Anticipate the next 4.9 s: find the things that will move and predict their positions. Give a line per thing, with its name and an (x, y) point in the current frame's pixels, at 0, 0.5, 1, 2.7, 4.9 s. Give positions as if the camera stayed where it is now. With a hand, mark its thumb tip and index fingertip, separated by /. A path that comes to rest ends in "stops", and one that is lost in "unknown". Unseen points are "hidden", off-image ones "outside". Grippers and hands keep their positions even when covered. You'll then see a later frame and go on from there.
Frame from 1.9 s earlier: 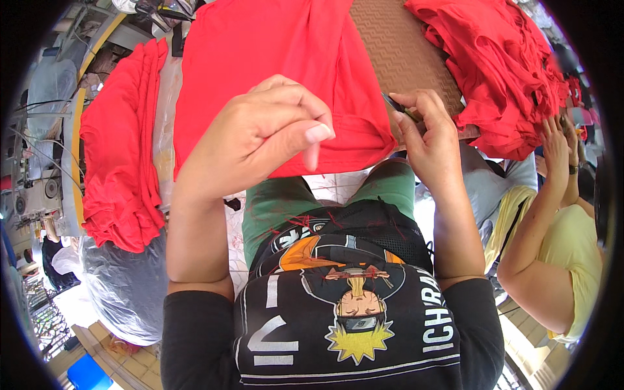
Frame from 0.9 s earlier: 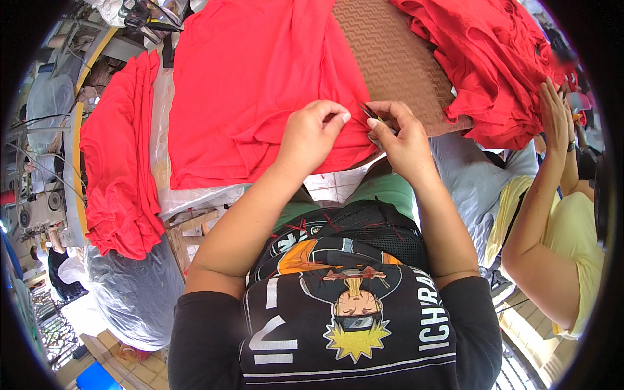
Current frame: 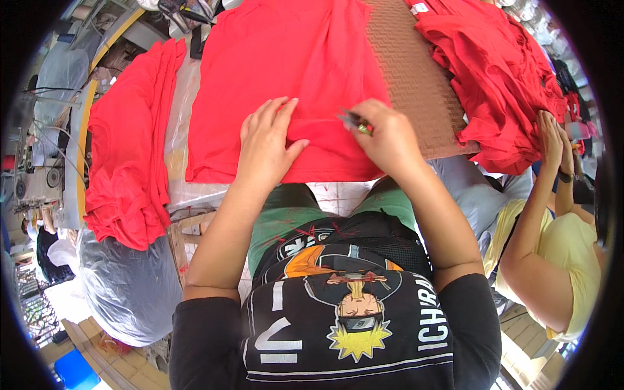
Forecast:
red shirt: (288, 83) (298, 90) (297, 80) (316, 82) (316, 82)
thread snips: (358, 123) (493, 129) (440, 110) (360, 123) (362, 118)
left hand: (297, 136)/(291, 101) (304, 173)/(315, 158) (259, 156)/(262, 128) (343, 157)/(337, 142) unknown
right hand: (357, 126)/(359, 109) (487, 133)/(483, 119) (411, 100)/(410, 88) (355, 131)/(356, 117) (360, 127)/(358, 111)

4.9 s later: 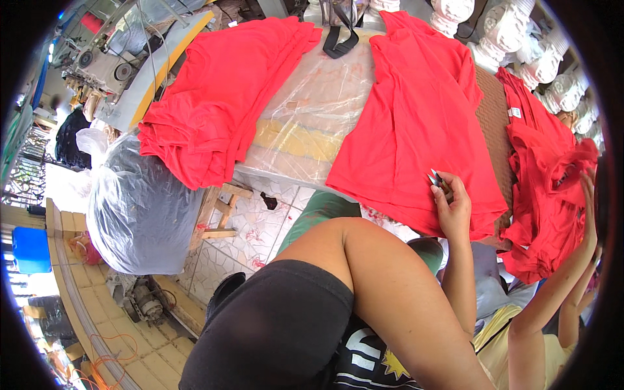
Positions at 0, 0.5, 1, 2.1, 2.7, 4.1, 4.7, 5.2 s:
thread snips: (440, 182) (439, 182) (440, 182) (417, 193) (412, 194) (409, 196) (405, 197) (433, 186)
right hand: (435, 188)/(440, 175) (435, 187)/(440, 175) (434, 188)/(440, 177) (414, 196)/(416, 188) (408, 200)/(412, 191) (406, 204)/(408, 192) (404, 202)/(405, 193) (427, 193)/(431, 180)

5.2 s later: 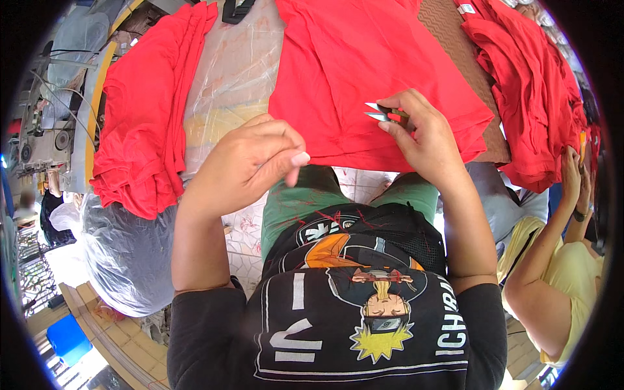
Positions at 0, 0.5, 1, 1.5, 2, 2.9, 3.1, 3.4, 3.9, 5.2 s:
thread snips: (389, 114) (400, 120) (432, 132) (482, 92) (394, 105) (390, 109) (381, 115) (379, 113) (393, 109) (475, 99)
left hand: (302, 174)/(298, 167) (304, 206)/(306, 197) (296, 140)/(295, 128) (273, 107)/(271, 101) (370, 123)/(360, 100) (350, 110)/(346, 109) (350, 107)/(350, 110) (350, 107)/(352, 110) (369, 144)/(366, 142) (336, 188)/(335, 182)
right hand: (385, 125)/(384, 108) (397, 132)/(401, 114) (433, 138)/(430, 109) (457, 90)/(462, 90) (384, 111)/(390, 93) (383, 121)/(386, 103) (378, 123)/(378, 109) (377, 121)/(377, 110) (394, 114)/(394, 103) (468, 107)/(476, 90)

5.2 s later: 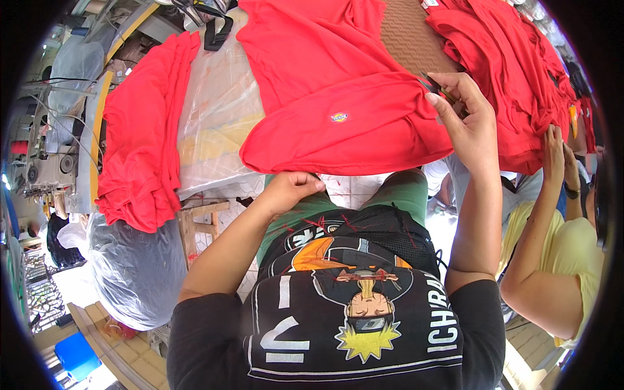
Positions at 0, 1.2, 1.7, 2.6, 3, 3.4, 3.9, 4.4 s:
red shirt: (330, 78) (337, 75) (341, 63) (286, 62) (223, 51) (231, 54) (238, 65) (287, 76)
thread snips: (436, 88) (461, 89) (446, 87) (477, 78) (395, 32) (352, 13) (424, 42) (427, 121)
left hand: (319, 193)/(319, 188) (294, 204)/(299, 182) (312, 182)/(315, 174) (122, 114)/(118, 111) (211, 116)/(193, 102) (257, 130)/(243, 110) (191, 142)/(196, 134) (344, 137)/(353, 116)
right hand: (430, 98)/(435, 79) (443, 92)/(448, 76) (436, 97)/(443, 77) (466, 81)/(472, 69) (381, 32)/(379, 30) (337, 13)/(347, 10) (398, 42)/(404, 47) (407, 123)/(406, 112)

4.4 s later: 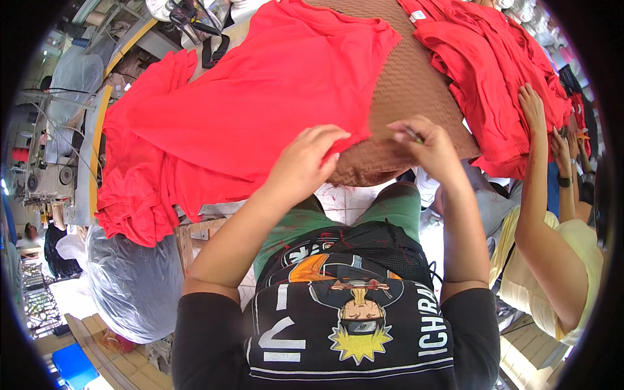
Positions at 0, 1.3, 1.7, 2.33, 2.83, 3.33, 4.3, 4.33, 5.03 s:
thread snips: (413, 135) (391, 136) (377, 138) (381, 131) (386, 124) (385, 136) (402, 132) (400, 131) (365, 150)
left hand: (333, 154)/(341, 134) (362, 120)/(354, 125) (362, 119)/(354, 125) (363, 126)/(360, 128) (366, 133)/(359, 131) (365, 127)/(360, 128) (316, 158)/(322, 155) (318, 154)/(323, 149) (328, 122)/(333, 135)
right hand: (394, 138)/(393, 127) (389, 142)/(387, 130) (378, 143)/(375, 133) (374, 135)/(375, 125) (369, 129)/(377, 118) (383, 141)/(385, 132) (395, 138)/(399, 123) (393, 139)/(397, 123) (368, 159)/(368, 145)

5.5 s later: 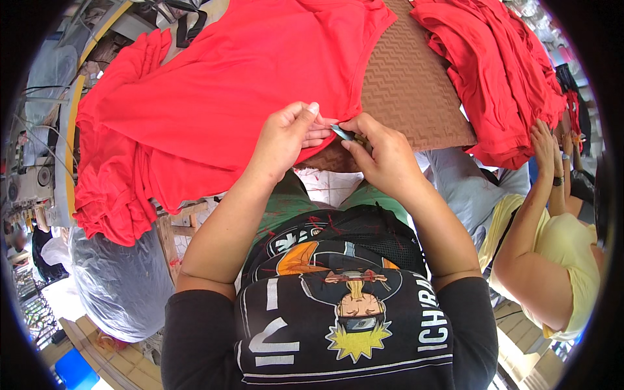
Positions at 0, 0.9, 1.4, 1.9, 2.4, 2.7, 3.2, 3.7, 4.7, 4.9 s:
thread snips: (349, 136) (369, 106) (365, 115) (358, 122) (384, 131) (376, 137) (353, 143) (375, 127) (370, 107) (376, 116)
left hand: (322, 110)/(323, 128) (338, 115)/(337, 101) (330, 105)/(327, 102) (352, 132)/(345, 131) (332, 148)/(333, 129) (331, 145)/(335, 134) (328, 140)/(325, 134) (331, 188)/(326, 188) (342, 148)/(338, 127) (344, 133)/(338, 103)
right hand: (349, 144)/(349, 130) (347, 110)/(346, 111) (363, 122)/(366, 106) (361, 129)/(361, 115) (383, 139)/(384, 125) (377, 145)/(376, 132) (360, 149)/(360, 140) (378, 134)/(377, 119) (346, 115)/(342, 105) (352, 117)/(348, 107)

